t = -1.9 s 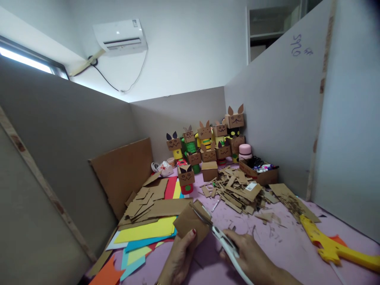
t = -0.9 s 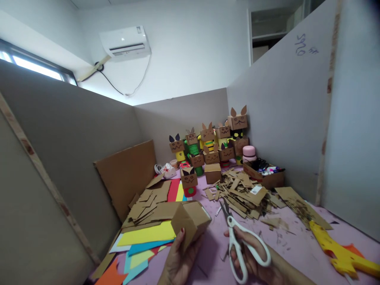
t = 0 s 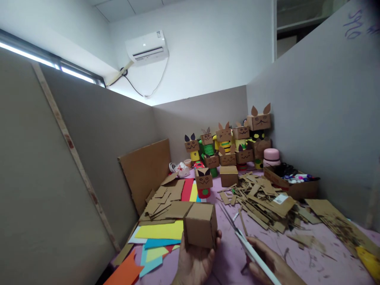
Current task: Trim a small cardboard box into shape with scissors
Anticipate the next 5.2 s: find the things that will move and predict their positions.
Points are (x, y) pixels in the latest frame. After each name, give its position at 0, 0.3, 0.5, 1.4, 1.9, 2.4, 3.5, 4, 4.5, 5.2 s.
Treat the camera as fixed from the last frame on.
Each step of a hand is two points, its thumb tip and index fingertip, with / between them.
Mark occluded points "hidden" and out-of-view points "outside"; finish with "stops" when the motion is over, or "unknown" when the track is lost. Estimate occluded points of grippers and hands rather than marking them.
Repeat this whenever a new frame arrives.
small cardboard box: (200, 226) (204, 222) (203, 224) (205, 228) (206, 230) (211, 241) hidden (216, 247) stops
white-handled scissors: (242, 239) (247, 233) (247, 238) (250, 236) (246, 246) (245, 260) (246, 261) (245, 263) (246, 266) (247, 262)
left hand: (190, 226)/(211, 227) (192, 224)/(205, 220) (196, 225)/(202, 217) unknown
right hand: (247, 266)/(240, 245) (251, 257)/(241, 239) (250, 260)/(241, 240) (254, 256)/(246, 227) (254, 272)/(243, 242) outside/(241, 259) (259, 284)/(250, 278) outside/(241, 258) outside/(243, 265) (259, 280)/(244, 264)

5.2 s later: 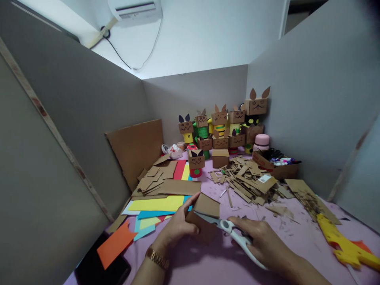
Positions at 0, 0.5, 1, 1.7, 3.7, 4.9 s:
small cardboard box: (204, 216) (205, 217) (208, 218) (209, 220) (210, 219) (210, 207)
white-handled scissors: (229, 227) (229, 228) (228, 229) (227, 231) (226, 226) (241, 203)
left hand: (197, 235)/(201, 195) (197, 237)/(200, 196) (199, 242)/(204, 197) (201, 244)/(206, 198) (201, 241)/(207, 196) (198, 216)/(203, 200)
right hand: (237, 239)/(226, 228) (237, 246)/(226, 232) (236, 247)/(225, 231) (239, 246)/(227, 234) (247, 245)/(229, 203) (234, 211)/(232, 202)

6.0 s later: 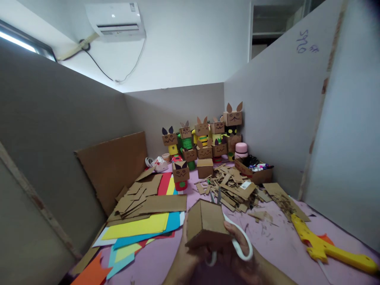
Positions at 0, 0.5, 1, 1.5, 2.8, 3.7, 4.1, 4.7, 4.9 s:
small cardboard box: (206, 225) (183, 218) (179, 216) (175, 217) (186, 219) stops
white-handled scissors: (226, 222) (221, 217) (223, 225) hidden (217, 237) stops
left hand: (211, 249)/(203, 214) (171, 221)/(190, 218) (169, 217)/(180, 212) (172, 220)/(174, 211) (188, 227)/(188, 212) (186, 226)/(187, 212) (183, 227)/(182, 212) (186, 229)/(188, 214) (186, 228)/(188, 215)
right hand: (223, 221)/(206, 227) (221, 225)/(211, 221) (219, 253)/(215, 222) unknown

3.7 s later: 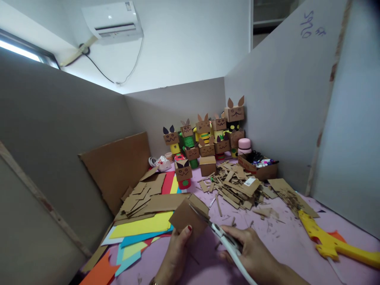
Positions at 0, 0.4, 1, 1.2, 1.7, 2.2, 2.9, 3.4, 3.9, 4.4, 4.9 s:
small cardboard box: (189, 219) (188, 217) (189, 218) (190, 219) (183, 215) (190, 221) (205, 218) (191, 217) (178, 216) (187, 218) (188, 217)
white-handled scissors: (219, 234) (217, 233) (217, 235) (217, 235) (219, 231) (225, 215) (236, 213) (228, 219) (219, 227) (221, 224) (220, 227)
left hand: (190, 224)/(190, 210) (187, 226)/(186, 210) (189, 227)/(192, 213) (189, 227)/(192, 213) (183, 222)/(181, 209) (195, 229)/(172, 212) (183, 214)/(186, 205) unknown
right hand: (224, 259)/(218, 248) (223, 260)/(211, 229) (220, 260)/(214, 238) (220, 259)/(215, 240) (222, 250)/(213, 227) (221, 231)/(217, 218) (222, 227)/(222, 207) (222, 235)/(218, 210) (223, 248)/(217, 218) (224, 244)/(216, 223) (221, 241)/(218, 229)

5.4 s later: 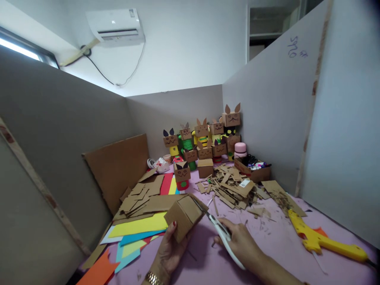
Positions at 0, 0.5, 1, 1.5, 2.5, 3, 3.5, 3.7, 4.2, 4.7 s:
small cardboard box: (185, 217) (185, 215) (183, 216) (172, 215) (202, 232) (185, 219) (184, 217) (183, 218) (170, 214) (153, 212)
white-handled scissors: (216, 224) (218, 220) (215, 227) (225, 218) (227, 218) (227, 218) (227, 218) (224, 214) (220, 215) outside
short cardboard strip: hidden hidden hidden hidden (218, 206) (257, 185) hidden hidden hidden hidden
left hand: (179, 221)/(178, 211) (181, 221)/(178, 210) (180, 222)/(178, 212) (171, 219)/(169, 209) (193, 233)/(200, 223) (182, 223)/(177, 213) (183, 224)/(177, 211) (181, 223)/(176, 212) (162, 219)/(167, 204) (144, 218)/(152, 202)
right hand: (217, 239)/(214, 227) (219, 235)/(217, 224) (221, 237)/(216, 226) (235, 228)/(224, 211) (223, 212)/(225, 223) (257, 194)/(258, 189) (243, 199)/(237, 190) (227, 220)/(225, 209) (232, 222)/(226, 208) outside/(220, 268)

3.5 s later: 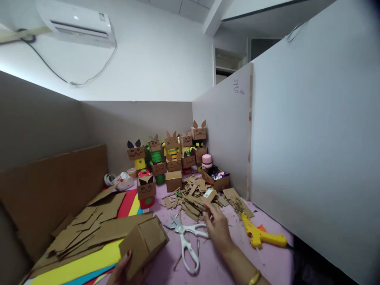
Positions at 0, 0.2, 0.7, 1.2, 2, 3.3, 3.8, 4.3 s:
small cardboard box: (144, 246) (143, 247) (125, 246) (102, 249) (115, 244) (121, 243) (123, 244) (129, 246)
white-handled scissors: (183, 232) (180, 234) (181, 235) outside outside outside outside hidden
left hand: (141, 256)/(137, 240) (139, 254)/(135, 242) (112, 256)/(123, 233) (84, 261)/(101, 235) (102, 252)/(114, 230) (110, 251)/(118, 233) (114, 250)/(120, 232) (118, 252)/(125, 237)
right hand: (206, 213)/(201, 205) (191, 239)/(189, 227) (196, 240)/(191, 226) outside (197, 257)/(183, 254) (182, 230)/(178, 230) outside unknown

